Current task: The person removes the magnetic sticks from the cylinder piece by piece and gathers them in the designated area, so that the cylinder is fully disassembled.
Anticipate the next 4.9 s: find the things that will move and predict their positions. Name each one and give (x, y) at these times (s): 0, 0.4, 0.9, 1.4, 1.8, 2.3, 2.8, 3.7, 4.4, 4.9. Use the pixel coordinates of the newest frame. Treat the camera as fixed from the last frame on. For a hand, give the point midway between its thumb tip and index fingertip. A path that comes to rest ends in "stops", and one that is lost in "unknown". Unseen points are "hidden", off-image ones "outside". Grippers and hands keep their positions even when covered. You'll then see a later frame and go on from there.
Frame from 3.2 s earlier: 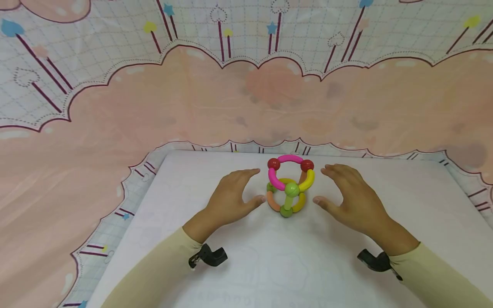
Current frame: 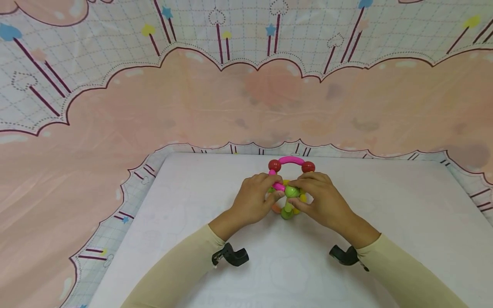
left hand: (278, 189) (277, 188) (275, 185) (271, 184) (267, 184) (263, 183) (261, 185) (258, 196) (266, 198) (265, 198)
right hand: (285, 195) (285, 195) (284, 195) (285, 195) (285, 195) (286, 195) (288, 192) (302, 203) (290, 206) (291, 207)

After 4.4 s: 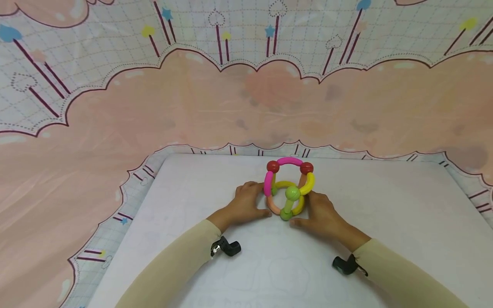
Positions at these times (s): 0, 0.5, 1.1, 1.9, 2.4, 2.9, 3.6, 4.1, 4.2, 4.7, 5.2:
pink curved magnetic stick: (268, 183) (269, 185) (271, 191) (271, 192) (274, 197) (279, 199) stops
pink curved magnetic stick: (290, 160) (289, 160) (284, 162) (283, 162) (278, 164) (273, 167) stops
red magnetic ball: (273, 167) (272, 169) (271, 173) (270, 174) (269, 180) (269, 184) stops
left hand: (265, 199) (264, 199) (263, 204) (264, 201) (261, 206) (260, 211) (259, 211) (255, 193) (258, 191) (267, 191) (269, 189)
right hand: (290, 207) (291, 208) (291, 209) (294, 211) (296, 210) (297, 207) (301, 200) (304, 215) (301, 219) (284, 210) (277, 207)

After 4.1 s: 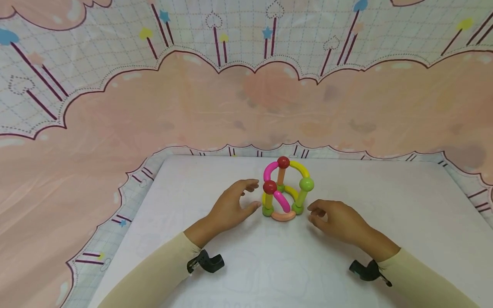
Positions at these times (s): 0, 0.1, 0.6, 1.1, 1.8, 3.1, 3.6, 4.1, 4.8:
pink curved magnetic stick: (282, 201) (282, 201) (282, 201) (281, 202) (280, 204) (281, 205) (282, 206) (294, 209) (319, 210)
left hand: (254, 194) (257, 192) (266, 192) stops
right hand: (303, 216) (300, 220) (283, 211) (276, 208) (272, 207) (269, 205) (271, 209) (284, 212) (310, 214)

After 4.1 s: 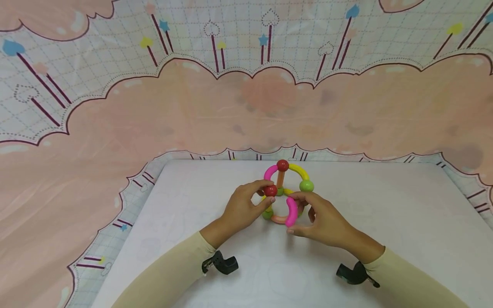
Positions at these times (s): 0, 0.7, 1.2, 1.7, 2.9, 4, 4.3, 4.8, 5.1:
pink curved magnetic stick: (293, 211) (318, 212) (332, 206) (342, 205) (353, 215) stops
left hand: (269, 192) (267, 192) (267, 192) (267, 192) (266, 192) (266, 192) (267, 193) (260, 189) (258, 198)
right hand: (283, 214) (309, 215) (322, 210) (333, 208) (345, 219) (331, 207) (312, 210) (295, 214) (294, 214)

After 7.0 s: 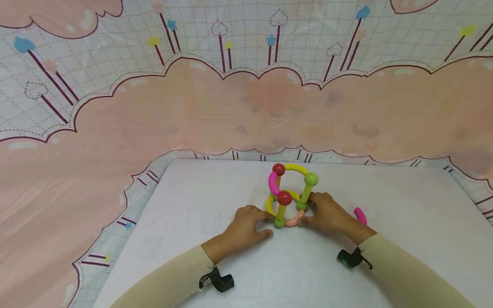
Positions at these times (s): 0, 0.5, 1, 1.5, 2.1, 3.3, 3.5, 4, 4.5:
left hand: (268, 226) (270, 229) (272, 232) (266, 208) (274, 193) (275, 198) stops
right hand: (294, 211) (295, 210) (297, 206) (313, 191) (284, 201) (282, 203) stops

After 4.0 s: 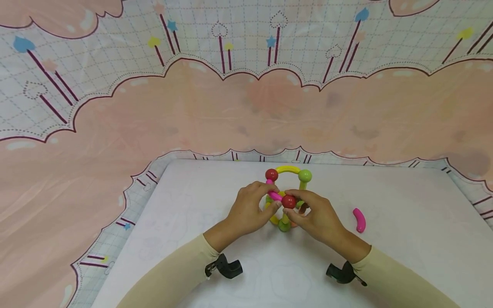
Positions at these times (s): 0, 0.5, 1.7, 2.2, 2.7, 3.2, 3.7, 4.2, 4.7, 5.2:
red magnetic ball: (289, 201) (288, 202) (288, 203) (288, 203) (289, 203) (288, 202) (287, 202) (287, 201) (291, 201) (305, 197)
left hand: (274, 198) (273, 199) (262, 189) (260, 188) (274, 210) (283, 215) stops
right hand: (280, 204) (280, 204) (280, 205) (280, 205) (281, 205) (281, 204) (281, 204) (281, 204) (284, 203) (298, 198)

